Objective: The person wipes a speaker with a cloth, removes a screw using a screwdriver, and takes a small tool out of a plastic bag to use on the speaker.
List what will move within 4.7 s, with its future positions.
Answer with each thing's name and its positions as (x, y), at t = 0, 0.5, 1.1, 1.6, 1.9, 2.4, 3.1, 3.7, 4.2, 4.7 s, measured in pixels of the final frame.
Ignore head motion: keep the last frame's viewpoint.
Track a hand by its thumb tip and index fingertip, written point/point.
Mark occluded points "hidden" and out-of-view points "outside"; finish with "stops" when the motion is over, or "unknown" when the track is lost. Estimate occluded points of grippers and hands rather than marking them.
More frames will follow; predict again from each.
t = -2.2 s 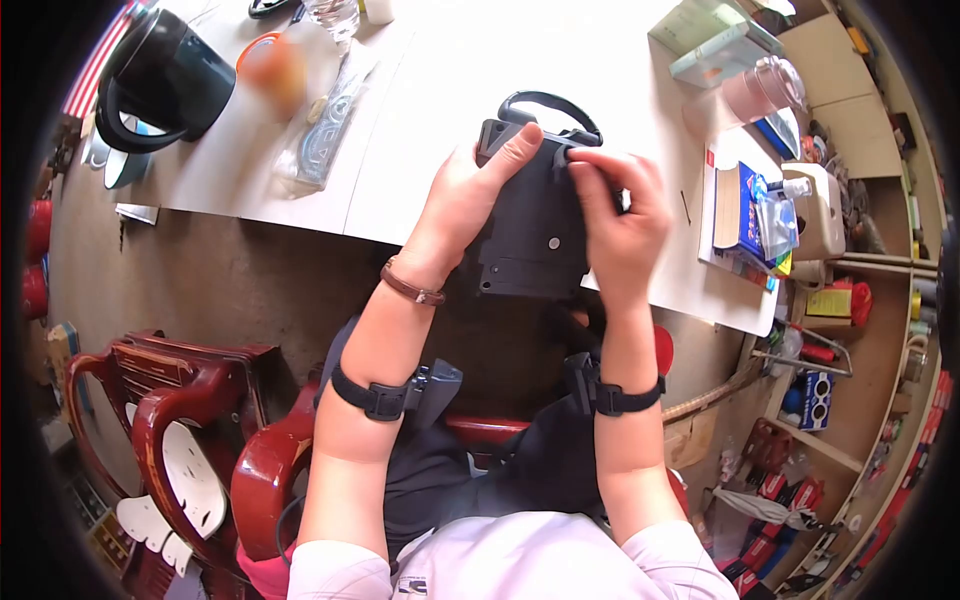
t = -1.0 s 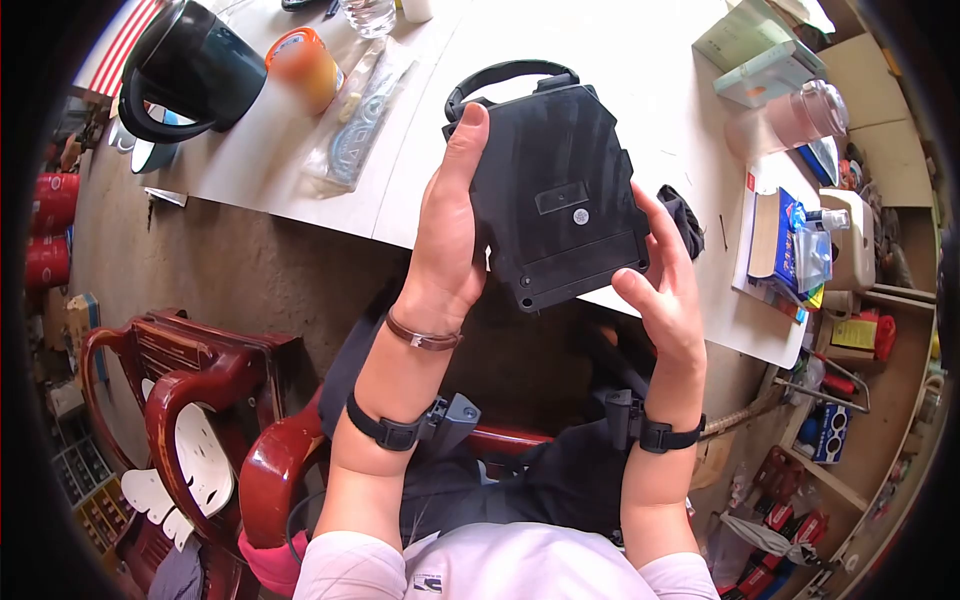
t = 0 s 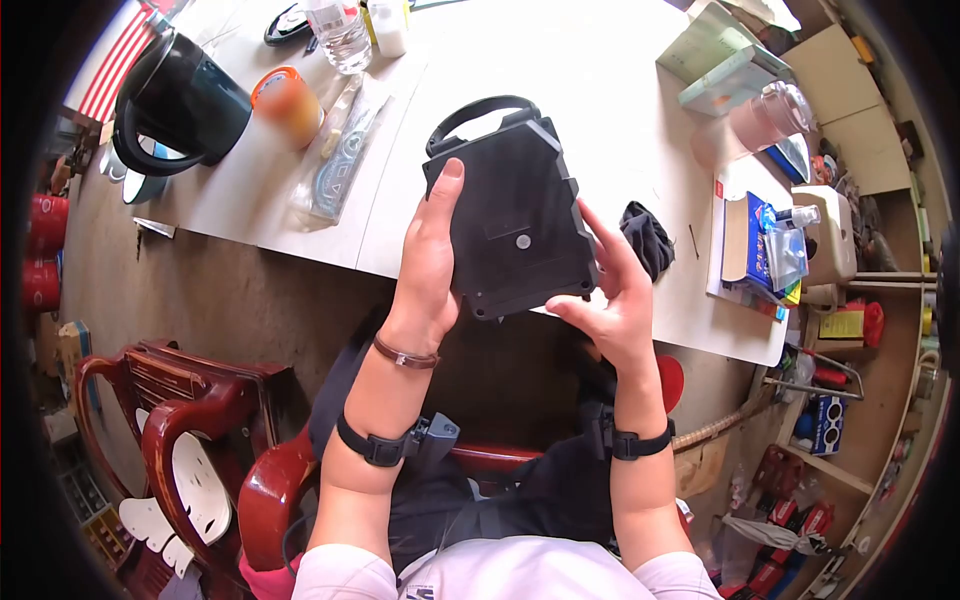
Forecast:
black portable speaker: (510, 214) (552, 200) (568, 201) (538, 209) (531, 215) (544, 202) (561, 211) (588, 213) (554, 185) (552, 186)
left hand: (448, 163)/(491, 160) (529, 231)/(504, 170) (548, 273)/(479, 148) (555, 255)/(495, 175) (539, 255)/(469, 190) (520, 243)/(481, 189) (529, 253)/(501, 198) (537, 239)/(532, 214) (520, 212)/(508, 219) (534, 228)/(519, 218)
right hand: (539, 305)/(580, 204) (583, 279)/(617, 198) (617, 292)/(636, 207) (620, 245)/(612, 216) (644, 227)/(644, 212) (673, 260)/(692, 242) (577, 254)/(620, 205) (620, 257)/(632, 232) (673, 239)/(673, 226) (781, 285)/(783, 278)

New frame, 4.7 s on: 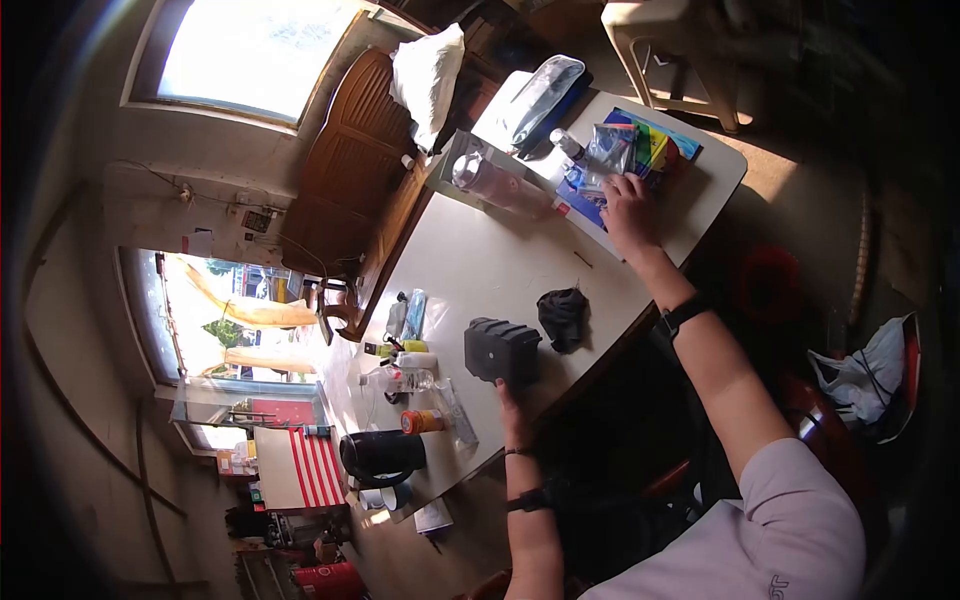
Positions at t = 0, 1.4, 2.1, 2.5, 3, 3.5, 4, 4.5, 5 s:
black portable speaker: (501, 351) (461, 378) stops
clear plastic tool bag: (610, 154) (499, 424) (490, 426) (489, 404) (488, 392) (484, 398) (487, 408) (492, 409) (485, 404)
blue screwdriver: hidden hidden hidden hidden hidden (484, 413) (489, 415) (489, 410) (477, 349)
left hand: (496, 381)/(514, 372) (480, 425)/(486, 430) (462, 433)/(464, 436) (471, 425)/(461, 424) (478, 422)/(481, 409) (478, 422)/(479, 415) (476, 421)/(478, 412) (488, 415)/(486, 407) (488, 411)/(482, 409)
right hand: (610, 193)/(609, 187) (485, 423)/(495, 418) (486, 411)/(495, 415) (489, 393)/(488, 389) (484, 379)/(481, 363) (479, 380)/(475, 364) (494, 391)/(482, 391) (501, 404)/(488, 400) (479, 346)/(477, 339)

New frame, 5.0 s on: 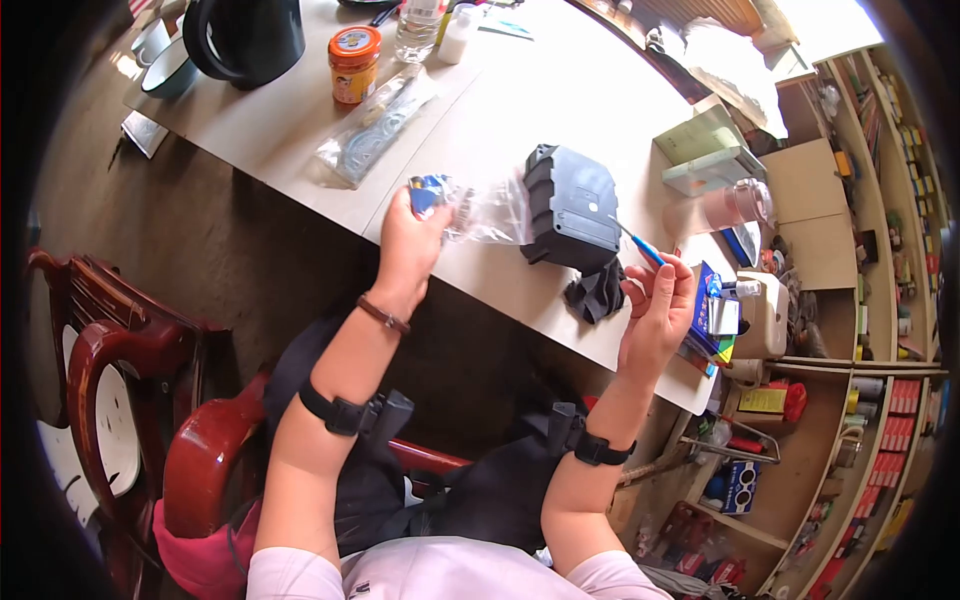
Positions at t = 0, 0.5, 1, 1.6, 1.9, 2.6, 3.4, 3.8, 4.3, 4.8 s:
black portable speaker: (571, 207) (585, 212) (576, 262) (567, 258) (567, 259) (567, 261) (567, 260) (568, 260) (566, 258) (574, 264)
blue screwdriver: (642, 246) (665, 279) (622, 302) (604, 296) (600, 295) (590, 293) (595, 287) (594, 290) (608, 278) (616, 299)
orange screwdriver: (417, 216) (404, 202) stops
left hand: (446, 209)/(440, 193) (563, 214)/(499, 197) (558, 304)/(529, 244) (557, 314)/(527, 247) (556, 316)/(528, 247) (555, 316)/(529, 249) (557, 315)/(530, 252) (556, 315)/(530, 251) (557, 313)/(528, 250) (550, 324)/(523, 262)
right hand: (664, 267)/(661, 252) (686, 290)/(686, 277) (654, 296)/(656, 286) (601, 296)/(650, 277) unknown

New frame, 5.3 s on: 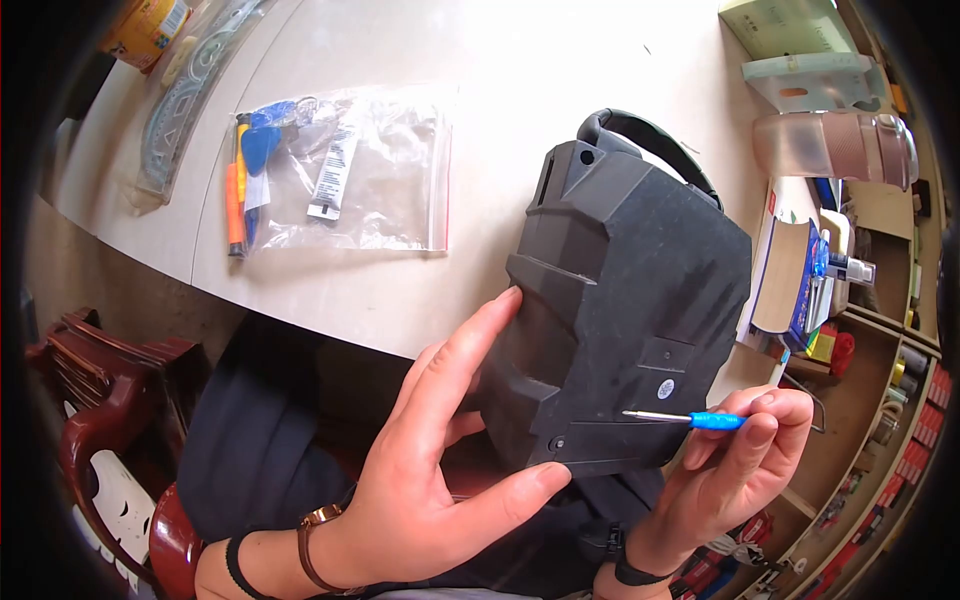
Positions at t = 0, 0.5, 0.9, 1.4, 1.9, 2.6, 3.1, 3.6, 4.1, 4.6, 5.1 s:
black portable speaker: (627, 307) (631, 319) (651, 346) (652, 346) (651, 354) (656, 353) (652, 354) (649, 354) (649, 356) (644, 356) (641, 350)
blue screwdriver: (708, 420) (650, 421) (648, 416) (647, 416) (696, 468) (648, 506) (648, 504) (646, 514) (656, 496) (633, 517) (613, 538)
left hand: (558, 488)/(485, 302) (560, 451)/(499, 301) (553, 456)/(518, 313) (554, 447)/(512, 301) (560, 455)/(519, 310) (558, 466)/(522, 315) (558, 466)/(518, 314) (554, 466)/(521, 317) (555, 467)/(516, 315) (550, 465)/(512, 315) (549, 462)/(508, 311)
right hand: (777, 418)/(760, 406) (657, 424)/(690, 406) (658, 423)/(674, 403) (654, 425)/(669, 405) (707, 491)/(735, 470) (633, 506)/(677, 488) (631, 503)/(683, 489) (658, 525)/(683, 489) (667, 496)/(696, 479) (567, 525)/(604, 507) (565, 533)/(597, 515)

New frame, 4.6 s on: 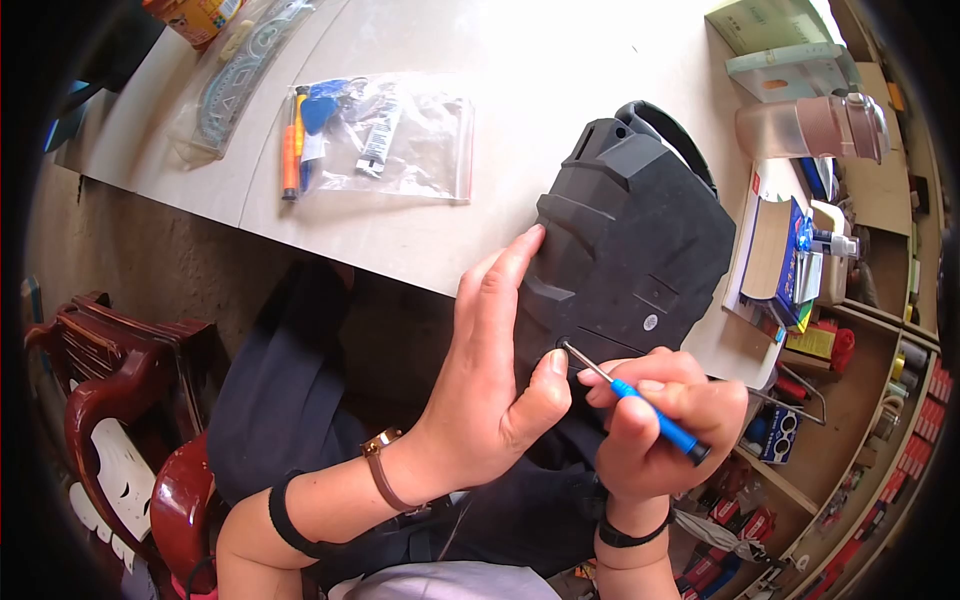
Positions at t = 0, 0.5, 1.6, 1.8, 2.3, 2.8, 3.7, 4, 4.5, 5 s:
black portable speaker: (627, 247) (624, 242) (610, 235) (622, 261) stops
clear plastic tool bag: (386, 136) (386, 136) (386, 136) (386, 136) (382, 135) (401, 139) (381, 138) (388, 146) (377, 157) (373, 165)
blue screwdriver: (636, 400) (620, 413) (676, 379) (685, 384) (564, 443) (418, 372) (433, 255) (432, 254) (406, 265) (474, 234)
yellow screwdriver: (300, 129) (300, 129) (300, 129) (300, 129) (300, 129) (308, 130) (311, 113) (314, 119) (327, 136) (332, 115)
orange screwdriver: (290, 153) (290, 153) (290, 153) (290, 153) (290, 153) (288, 147) (286, 132) (280, 133) (278, 135) (292, 112)
left hand: (560, 363)/(527, 233) (559, 358)/(523, 230) (562, 338)/(520, 227) (513, 283)/(501, 221) (446, 249)/(448, 203) (303, 148)/(267, 124) (287, 157)/(286, 140) (293, 158)/(300, 135) (320, 172)/(317, 169) (311, 146)/(308, 141)
right hand: (578, 403)/(610, 399) (577, 405)/(603, 393) (692, 387)/(693, 362) (705, 398)/(696, 365) (565, 478)/(589, 403) (380, 348)/(357, 343) (375, 242)/(414, 197) (374, 246)/(402, 201) (351, 252)/(358, 193) (410, 228)/(463, 174)

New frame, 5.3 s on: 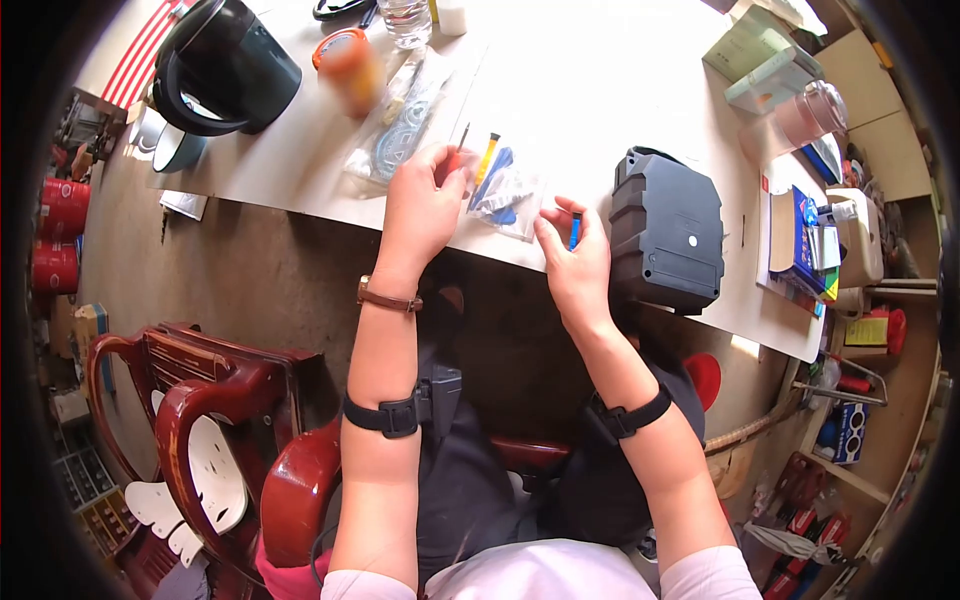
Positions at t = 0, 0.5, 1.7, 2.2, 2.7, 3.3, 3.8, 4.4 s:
clear plastic tool bag: (504, 189) (498, 179) (512, 215) (508, 222) (470, 197) (448, 188) stops
blue screwdriver: (574, 231) (583, 206) (582, 215) (597, 213) (599, 220) (672, 295) (646, 301) (608, 311)
yellow screwdriver: (486, 160) (461, 168) (507, 216) (530, 213) (527, 194) (608, 228) (595, 267) (564, 283)
orange screwdriver: (458, 150) (423, 169) (460, 180) (469, 195) (420, 173) (408, 191) stops
left hand: (464, 169)/(467, 160) (437, 181)/(441, 178) (510, 179)/(505, 183) (525, 197)/(517, 194) (477, 178)/(467, 170) (531, 202)/(538, 183) (573, 244)/(570, 232) (560, 246)/(558, 224)
right hand: (535, 220)/(555, 202) (554, 188)/(553, 194) (529, 209)/(533, 196) (557, 196)/(560, 193) (556, 192)/(555, 192) (630, 265)/(647, 259) (619, 278)/(605, 282) (578, 298)/(555, 317)

